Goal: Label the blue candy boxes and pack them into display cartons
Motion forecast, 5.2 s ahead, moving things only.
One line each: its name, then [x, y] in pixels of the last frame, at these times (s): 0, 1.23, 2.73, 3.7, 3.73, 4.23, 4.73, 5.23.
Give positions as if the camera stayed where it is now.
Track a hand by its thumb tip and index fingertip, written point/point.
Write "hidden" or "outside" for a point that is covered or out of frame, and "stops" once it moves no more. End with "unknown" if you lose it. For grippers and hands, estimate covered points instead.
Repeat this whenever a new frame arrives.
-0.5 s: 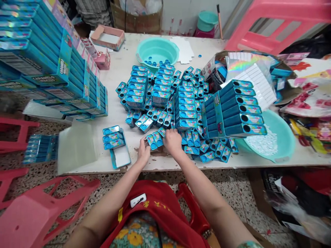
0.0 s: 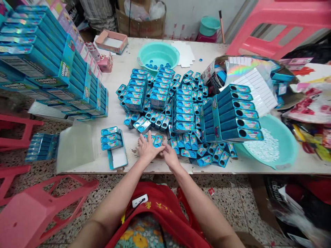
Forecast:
bunch of three blue candy boxes: [157, 141] [150, 169] [143, 158] stops
left hand: [162, 146]/[149, 131] [153, 187]/[139, 157] [138, 167]/[139, 159] [145, 171]/[146, 148] [145, 171]/[145, 149] [140, 162]/[136, 160] [121, 174]/[120, 173] [135, 160]/[136, 158]
right hand: [162, 150]/[160, 143] [151, 188]/[156, 155] [145, 169]/[148, 147] [146, 168]/[149, 146] stops

